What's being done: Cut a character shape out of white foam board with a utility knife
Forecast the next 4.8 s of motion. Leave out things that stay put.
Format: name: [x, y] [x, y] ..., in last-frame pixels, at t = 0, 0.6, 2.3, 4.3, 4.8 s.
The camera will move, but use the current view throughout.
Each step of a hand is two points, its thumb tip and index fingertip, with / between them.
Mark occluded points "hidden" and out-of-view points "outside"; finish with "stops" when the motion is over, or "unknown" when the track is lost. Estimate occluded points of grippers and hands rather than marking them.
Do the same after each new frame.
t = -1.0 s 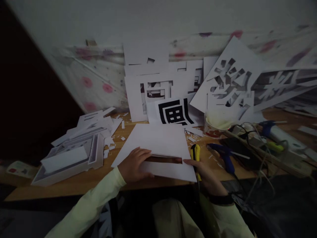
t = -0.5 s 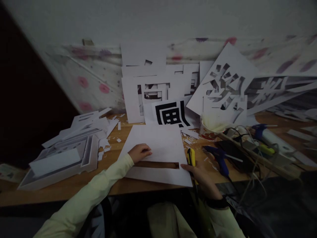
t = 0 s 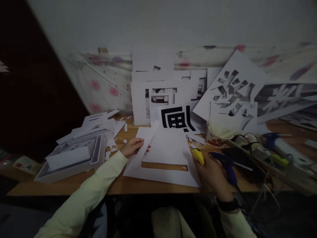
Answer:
yellow utility knife: [199, 158] [174, 154] [182, 157] stops
white foam strip: [147, 143] [164, 165] [189, 135] [166, 136] [166, 136]
left hand: [147, 142]/[145, 143] [153, 175]/[156, 168] unknown
right hand: [195, 158]/[196, 159] [182, 147]/[171, 153] [194, 147]/[189, 151] [184, 139]/[184, 134] [184, 139]/[184, 134]

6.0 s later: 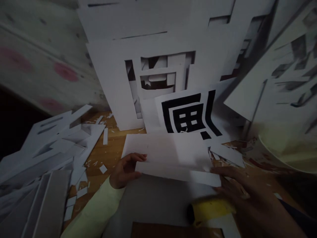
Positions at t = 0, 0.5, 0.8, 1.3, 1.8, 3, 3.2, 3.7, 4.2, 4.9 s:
white foam strip: [177, 174] [177, 175] [176, 176] [175, 181] [178, 185] [167, 165] stops
white foam strip: hidden hidden hidden [175, 171] [174, 173] hidden hidden [165, 171] stops
left hand: [141, 175]/[141, 163] [141, 175]/[139, 165] [140, 172]/[142, 165] [142, 180]/[144, 157] [143, 181]/[141, 159] [141, 165]/[139, 154] [140, 166]/[138, 154] [138, 165]/[136, 153] stops
right hand: [216, 186]/[212, 172] [217, 186]/[213, 170] [217, 188]/[213, 172] [219, 192]/[213, 179] [226, 202]/[224, 185] [203, 179]/[201, 166] [202, 178]/[200, 165] [200, 177]/[199, 161] [205, 180]/[204, 166] [208, 180]/[210, 182]

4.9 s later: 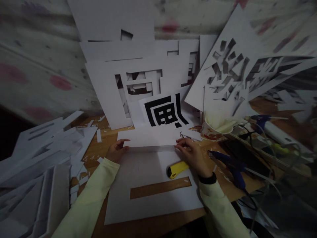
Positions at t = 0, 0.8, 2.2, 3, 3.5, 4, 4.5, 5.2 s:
right hand: [177, 145]/[179, 147] [177, 145]/[178, 144] [176, 146]/[174, 140] [175, 146]/[173, 140] [175, 146]/[173, 140] [175, 146]/[173, 140] [175, 145]/[173, 139] [178, 143]/[174, 138]

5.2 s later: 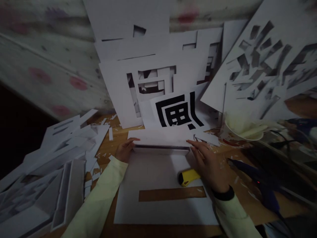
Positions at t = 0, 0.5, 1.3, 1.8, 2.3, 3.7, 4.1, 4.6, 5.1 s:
white foam strip: [162, 143] [162, 143] [162, 146] [163, 147] [175, 149] [177, 149] [177, 152] [173, 145] [168, 141]
white foam strip: [162, 151] [162, 150] [162, 152] [163, 153] [174, 153] [177, 154] [176, 156] [172, 151] [169, 149]
right hand: [192, 148]/[187, 142] [193, 147]/[188, 141] [188, 151]/[187, 142] [188, 151]/[187, 144] [190, 153]/[188, 147] [192, 155]/[193, 155] [191, 156]/[193, 157] [208, 144]/[200, 145] [210, 146]/[205, 146]

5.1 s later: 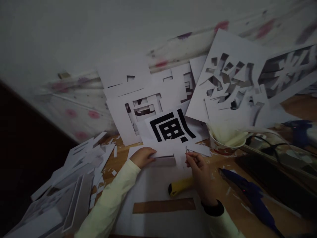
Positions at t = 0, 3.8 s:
yellow utility knife: [181, 186] [188, 183]
right hand: [186, 154]/[186, 155] [174, 194]/[177, 178]

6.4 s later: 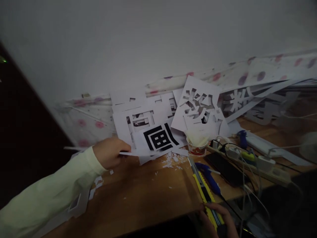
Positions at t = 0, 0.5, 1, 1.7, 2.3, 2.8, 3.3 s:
white foam board with a slot: [130, 153] [110, 163] [102, 164] [99, 170] [109, 166] [106, 164] [112, 167]
yellow utility knife: hidden [209, 190] [189, 192] [141, 189] [149, 194] [162, 194] [149, 195]
small white foam scrap: hidden hidden hidden [132, 202] [136, 197] [150, 192] [138, 194]
left hand: [120, 154]/[124, 159] [108, 121]/[103, 128] [83, 166]/[83, 160] [77, 195]/[78, 190] [85, 192]/[87, 187] [81, 192]/[87, 182] [88, 193]/[90, 185]

